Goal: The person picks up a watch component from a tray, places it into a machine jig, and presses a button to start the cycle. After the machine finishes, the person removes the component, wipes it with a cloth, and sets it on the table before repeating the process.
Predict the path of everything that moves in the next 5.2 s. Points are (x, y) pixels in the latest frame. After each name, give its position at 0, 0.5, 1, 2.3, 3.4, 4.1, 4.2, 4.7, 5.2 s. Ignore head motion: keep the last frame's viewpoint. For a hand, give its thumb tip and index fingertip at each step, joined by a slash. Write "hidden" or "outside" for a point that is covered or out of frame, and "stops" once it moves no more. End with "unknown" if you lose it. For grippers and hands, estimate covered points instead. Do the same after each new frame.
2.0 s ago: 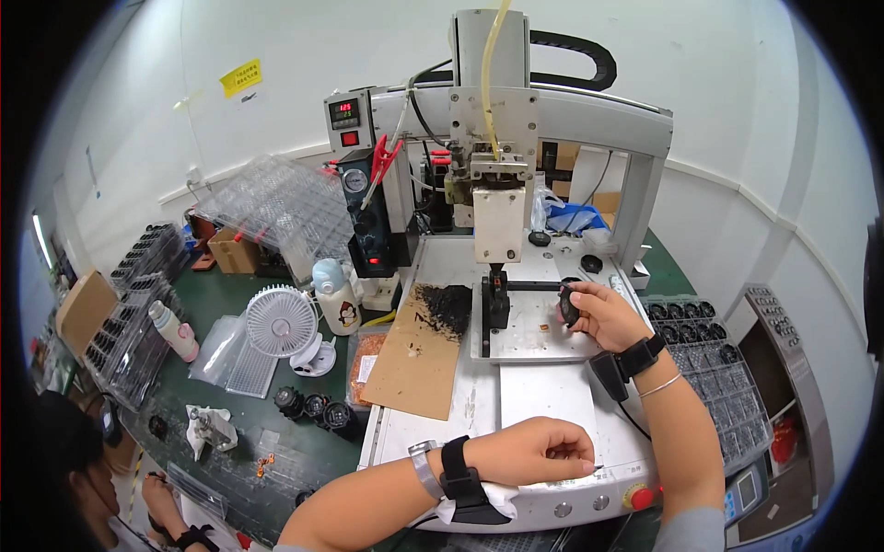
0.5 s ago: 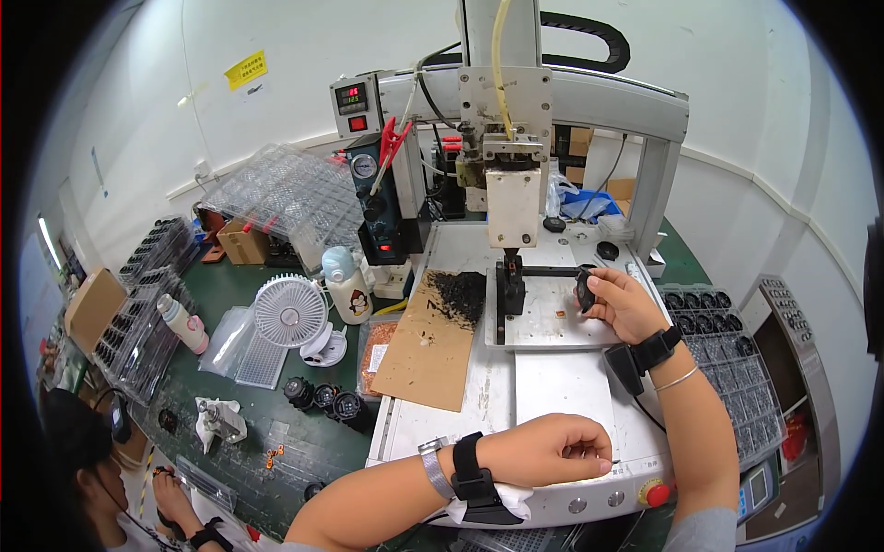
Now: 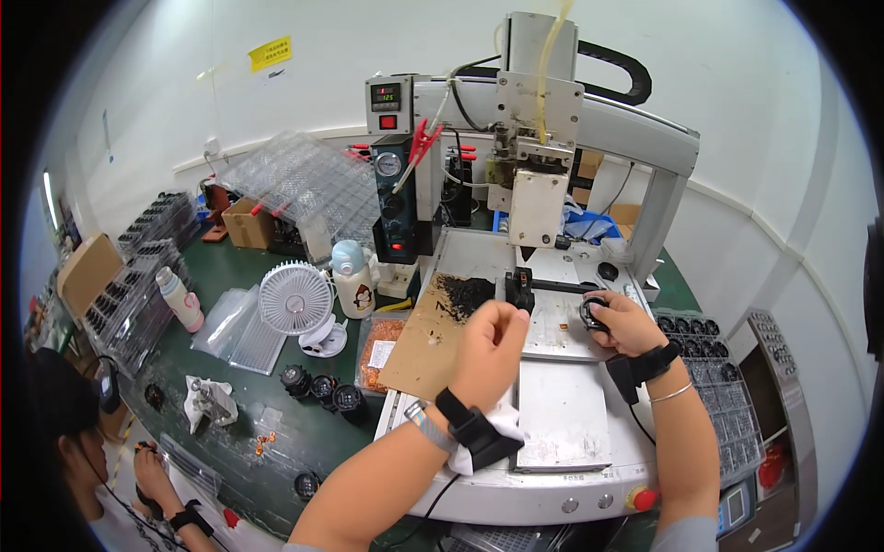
black watch case with orange insert: (524, 282) (526, 313) (520, 290) (287, 437) (308, 478) stops
black watch case with orange insert: (594, 313) (549, 351) hidden (526, 293) stops
left hand: (529, 315)/(524, 331) (537, 329)/(522, 329) (528, 312)/(513, 309) (302, 459)/(288, 455) (441, 499)/(404, 454) (438, 502)/(404, 457) (436, 504)/(399, 460) (432, 508)/(394, 459) (437, 509)/(405, 465)
right hand: (594, 306)/(586, 300) (553, 340)/(540, 333) (527, 306)/(539, 306) (665, 488)/(681, 458) (655, 346)/(659, 338) (669, 349)/(676, 347) (671, 350)/(675, 348) (677, 351)/(682, 340) (697, 348)/(700, 348)

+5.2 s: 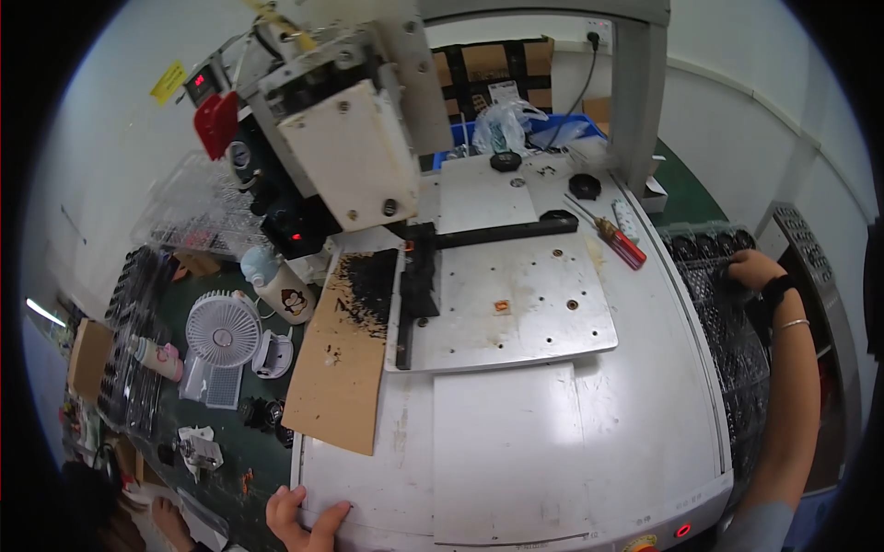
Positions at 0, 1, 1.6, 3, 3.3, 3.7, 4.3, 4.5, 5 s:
black watch case with orange insert: (418, 251) (432, 303) (380, 378) (323, 258) (361, 261) (387, 272) (378, 270) (372, 242) (379, 296)
black round watch case: (727, 275) hidden (664, 342) stops
left hand: outside/(341, 509) (428, 344)/(406, 330) (368, 450)/(325, 449) (293, 250)/(309, 255) (325, 268)/(341, 261) (345, 278)/(361, 269) (344, 269)/(358, 264) (352, 246)/(356, 244) (346, 285)/(363, 282)
right hand: (731, 271)/(733, 269) (515, 360)/(470, 329) (491, 406)/(464, 366) unknown

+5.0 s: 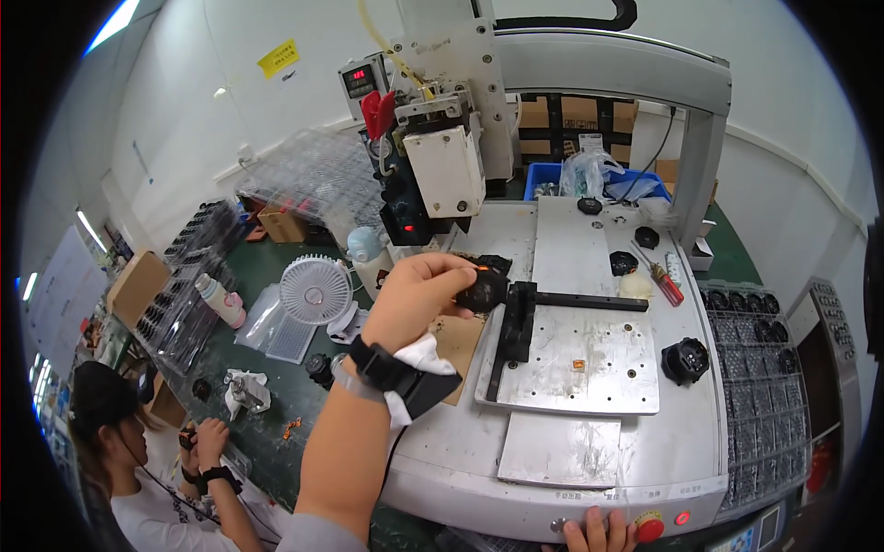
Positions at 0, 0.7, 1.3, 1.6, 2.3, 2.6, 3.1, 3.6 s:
black watch case with orange insert: (481, 288) (526, 342) (484, 286) (454, 253) (459, 247) stops
left hand: (468, 271)/(477, 273) (512, 326)/(523, 321) (467, 293)/(469, 284) (454, 264)/(447, 262) unknown

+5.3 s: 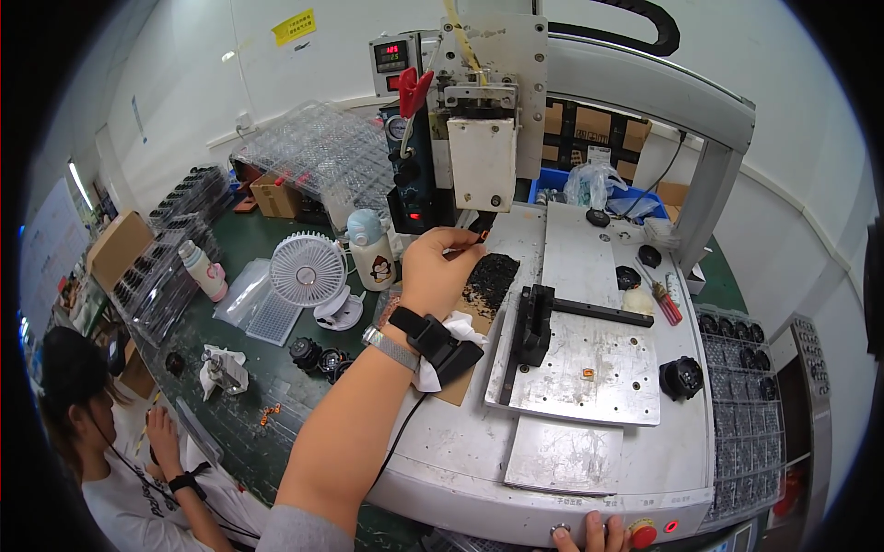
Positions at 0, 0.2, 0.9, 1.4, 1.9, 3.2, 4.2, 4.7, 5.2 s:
black watch case with orange insert: (478, 240) (478, 240) (486, 238) (480, 237) (478, 236) (484, 238) (502, 247) stops

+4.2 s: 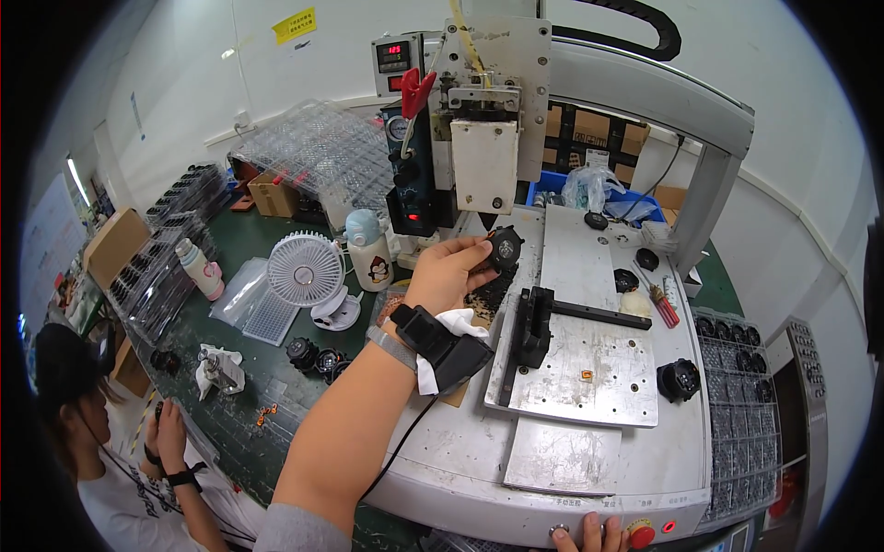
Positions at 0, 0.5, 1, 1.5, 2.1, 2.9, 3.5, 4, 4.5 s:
black watch case with orange insert: (503, 248) (505, 251) (503, 252) (487, 255) (562, 317) (590, 362) (265, 449) stops
left hand: (485, 242)/(487, 240) (485, 243)/(487, 242) (484, 246)/(486, 243) (487, 265)/(481, 260) (554, 356)/(550, 339) (578, 413)/(577, 386) (273, 461)/(264, 457) unknown
right hand: outside/(557, 532) outside/(558, 531) outside/(560, 530) outside/(559, 529) outside/(549, 531) outside/(550, 533) (549, 537)/(576, 512) (549, 534)/(574, 510) (549, 536)/(570, 516)

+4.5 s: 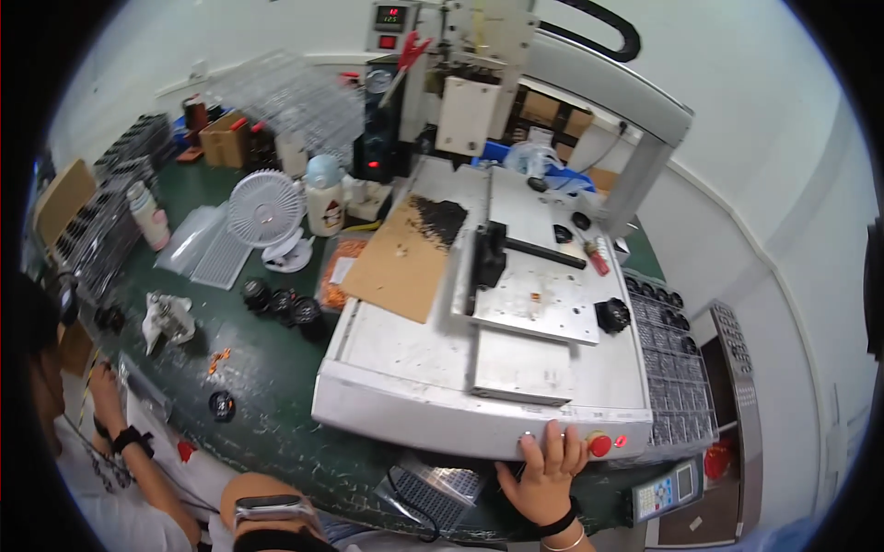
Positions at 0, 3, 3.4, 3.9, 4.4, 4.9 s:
black round watch case: (612, 316) (612, 316) (612, 316) (612, 314) (557, 257) (484, 237)
cardboard sheet with black glue residue: (406, 257) (440, 236) (445, 234) (442, 227) (440, 226) (452, 235)
right hand: (506, 468)/(527, 441) (527, 462)/(533, 444) (523, 463)/(536, 444) (616, 323)/(632, 304) (563, 252)/(571, 245) (495, 239)/(508, 234)

